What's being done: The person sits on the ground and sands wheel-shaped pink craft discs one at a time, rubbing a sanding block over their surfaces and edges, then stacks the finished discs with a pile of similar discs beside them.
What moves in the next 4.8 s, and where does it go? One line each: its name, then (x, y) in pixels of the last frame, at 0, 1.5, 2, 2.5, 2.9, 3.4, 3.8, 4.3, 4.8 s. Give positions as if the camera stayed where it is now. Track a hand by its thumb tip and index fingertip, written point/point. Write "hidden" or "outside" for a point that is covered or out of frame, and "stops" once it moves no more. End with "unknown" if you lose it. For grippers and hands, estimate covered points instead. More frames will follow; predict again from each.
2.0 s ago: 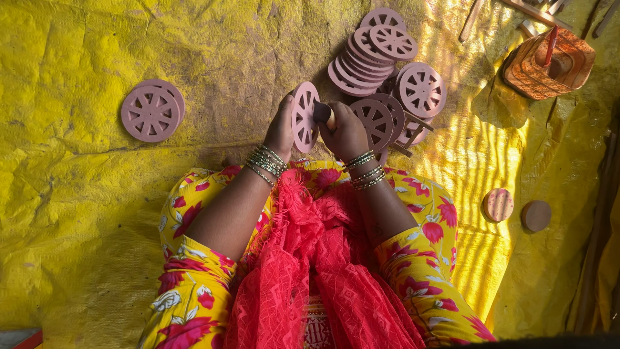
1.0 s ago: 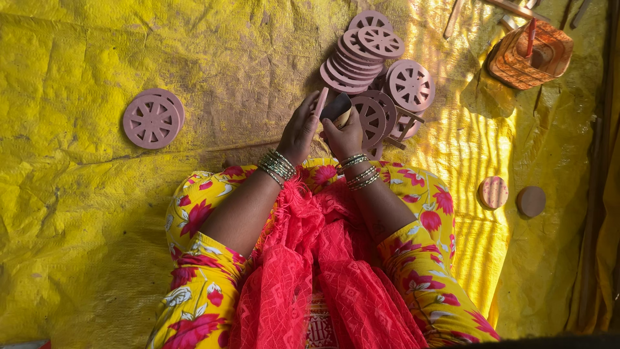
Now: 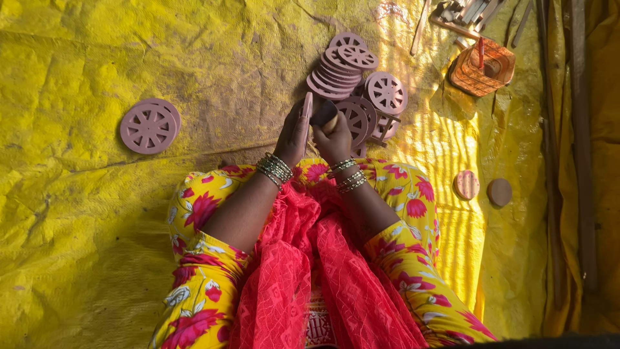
pink spoked wheel disc: (306, 116) (292, 134) (299, 126) (297, 155) (293, 142) (303, 157) (313, 176) (319, 148) hidden
dark folded sandpaper: (325, 114) (293, 132) (323, 104) (300, 127) (297, 127) (304, 127) (305, 132) (327, 118) hidden
left hand: (303, 117)/(309, 94) (282, 114)/(305, 108) (281, 114)/(279, 110) (285, 135)/(304, 128) (286, 124)/(298, 115) (308, 145)/(317, 135) (316, 178)/(320, 172) (322, 175)/(325, 160) (310, 163)/(318, 142)
right hand: (317, 124)/(329, 111) (296, 148)/(295, 117) (333, 107)/(316, 108) (306, 129)/(308, 108) (298, 144)/(299, 115) (310, 137)/(307, 107) (318, 123)/(301, 122) (347, 109)/(325, 108) (298, 130)/(295, 116)

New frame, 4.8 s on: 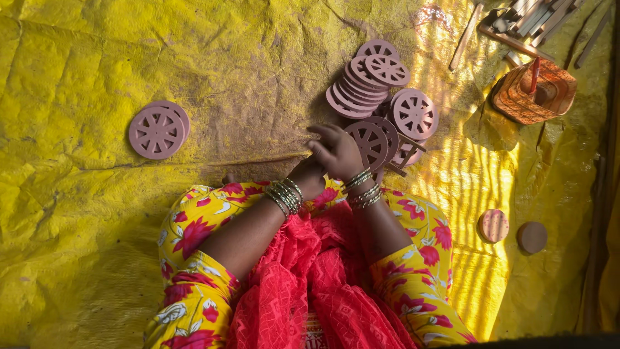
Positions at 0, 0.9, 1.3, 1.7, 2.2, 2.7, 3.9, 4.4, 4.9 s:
pink spoked wheel disc: hidden hidden (333, 158) (329, 133) (337, 150) hidden (321, 134) (320, 137) (308, 144)
dark folded sandpaper: hidden hidden (337, 131) (331, 161) (329, 141) (326, 113) (329, 115) hidden hidden
left hand: (325, 173)/(336, 152) (316, 155)/(323, 146) (319, 157)/(324, 159) (314, 152)/(317, 150) (329, 177)/(350, 142) (327, 159)/(334, 143) (310, 151)/(318, 129) (309, 150)/(317, 134) (311, 148)/(312, 140)
right hand: (312, 144)/(312, 126) (327, 128)/(326, 113) (346, 114)/(329, 122) (351, 122)/(328, 126) (376, 115)/(361, 127) (310, 151)/(309, 125) (332, 142)/(326, 104) (321, 139)/(317, 119) (308, 141)/(307, 132)

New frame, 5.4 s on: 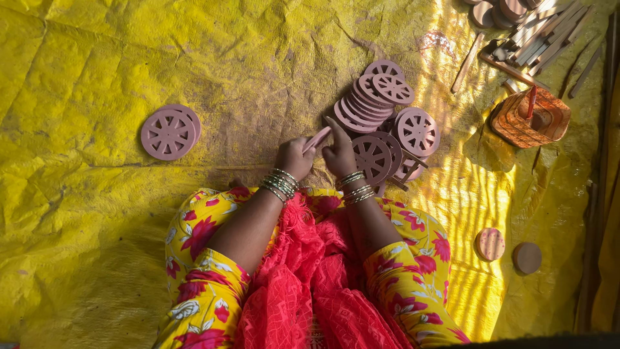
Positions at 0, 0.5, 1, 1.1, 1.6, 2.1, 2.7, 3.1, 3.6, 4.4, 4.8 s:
pink spoked wheel disc: (317, 140) (323, 141) (327, 143) (329, 141) (314, 151) (316, 146) (323, 138) (282, 130) (312, 154) (299, 127) (295, 134)
dark folded sandpaper: hidden (334, 128) (333, 132) (329, 133) (327, 130) (325, 128) (336, 130) (329, 124) (319, 116) (332, 134) (334, 114)
left hand: (312, 148)/(311, 141) (311, 153)/(318, 139) (313, 153)/(319, 139) (314, 151)/(319, 138) (313, 157)/(317, 149) (318, 149)/(315, 144) (317, 142)/(314, 133) (276, 118)/(281, 110) (307, 141)/(329, 127) (293, 112)/(315, 102) (304, 108)/(319, 95)
right hand: (328, 147)/(328, 116) (332, 148)/(329, 119) (327, 149)/(324, 121) (325, 145)/(327, 121) (323, 149)/(319, 141) (323, 148)/(322, 130) (326, 151)/(331, 120) (312, 159)/(300, 135) (328, 123)/(326, 107) (340, 154)/(328, 132) (334, 118)/(328, 107)

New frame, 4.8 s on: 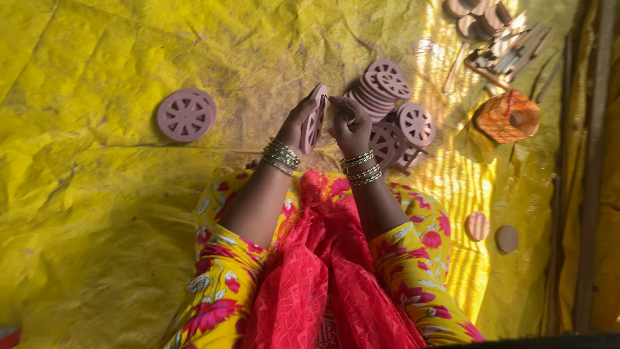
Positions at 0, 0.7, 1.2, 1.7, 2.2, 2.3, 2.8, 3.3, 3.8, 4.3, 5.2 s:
pink spoked wheel disc: (314, 118) (186, 118) stops
pink spoked wheel disc: (381, 145) (381, 145) (381, 145) (381, 145) (362, 146) (359, 143) (346, 127) (333, 117) (349, 136) (343, 139) (335, 144)
dark folded sandpaper: (339, 107) (228, 123) (326, 128) (376, 138) (358, 141) (357, 141) (342, 147) (348, 133) (353, 122) (325, 140) (331, 131)
left hand: (312, 100)/(324, 89) (196, 93)/(167, 121) (194, 96)/(153, 118) (329, 125)/(296, 108) (343, 146)/(332, 141) (338, 137)/(326, 135) (319, 122)/(321, 104) (299, 119)/(317, 116) (317, 152)/(333, 151) (329, 166)/(332, 149) (321, 162)/(324, 155)
right hand: (339, 111)/(334, 100) (214, 122)/(214, 100) (320, 127)/(321, 129) (364, 140)/(373, 125) (350, 149)/(360, 130) (351, 146)/(354, 129) (349, 145)/(335, 126) (307, 154)/(318, 121) (370, 112)/(355, 113) (323, 143)/(322, 130) (329, 126)/(327, 123)

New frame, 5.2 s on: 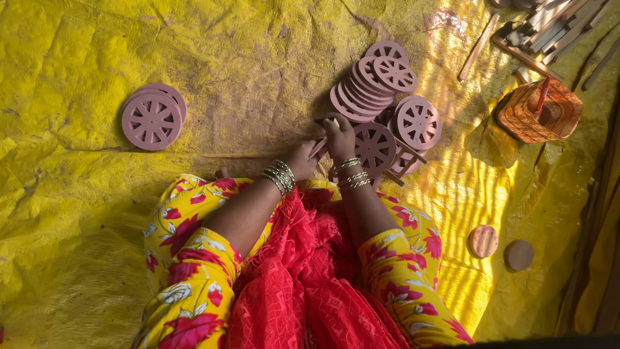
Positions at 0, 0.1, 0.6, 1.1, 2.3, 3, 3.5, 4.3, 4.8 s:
dark folded sandpaper: (327, 122) (328, 131) (319, 126) (310, 127) (315, 121) (321, 122) (314, 123) (322, 129) (321, 122)
left hand: (317, 155)/(322, 147) (319, 155)/(327, 142) (315, 151)/(314, 147) (310, 152)/(309, 149) (314, 151)/(307, 149) (314, 151)/(306, 147) (311, 153)/(305, 150) (311, 150)/(306, 148) (312, 149)/(306, 145)
right hand: (325, 117)/(324, 112) (332, 115)/(325, 114) (306, 113)/(311, 118) (299, 120)/(306, 118) (302, 114)/(308, 115) (316, 106)/(315, 108) (298, 118)/(307, 116) (317, 108)/(311, 111) (318, 104)/(314, 107)

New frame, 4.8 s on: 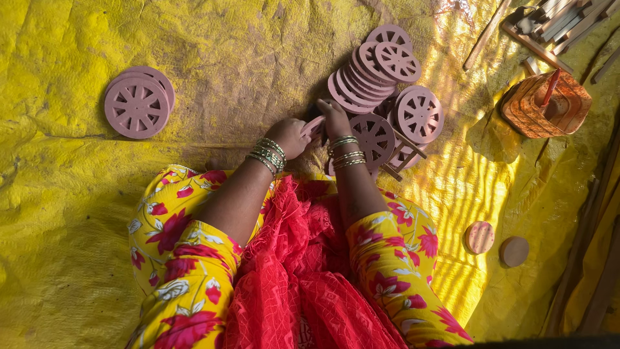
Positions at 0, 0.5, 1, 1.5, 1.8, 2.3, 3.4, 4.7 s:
pink spoked wheel disc: (312, 127) (303, 130) (296, 125) (294, 125) (301, 118) (300, 121) (298, 126) (304, 122)
dark folded sandpaper: (319, 110) (307, 107) (307, 112) (288, 143) (307, 118) hidden (312, 103) (319, 99)
left hand: (308, 137)/(302, 133) (309, 138)/(304, 132) (299, 105)/(305, 94) (296, 101)/(297, 94) (309, 101)/(309, 88) (311, 89)/(317, 84) (295, 85)/(309, 88) (306, 95)/(312, 84)
right hand: (315, 91)/(311, 94) (302, 93)/(303, 95) (309, 91)/(313, 79) (294, 160)/(279, 123) (284, 126)/(292, 91) (295, 114)/(305, 81) (296, 106)/(303, 94) (306, 105)/(312, 94)

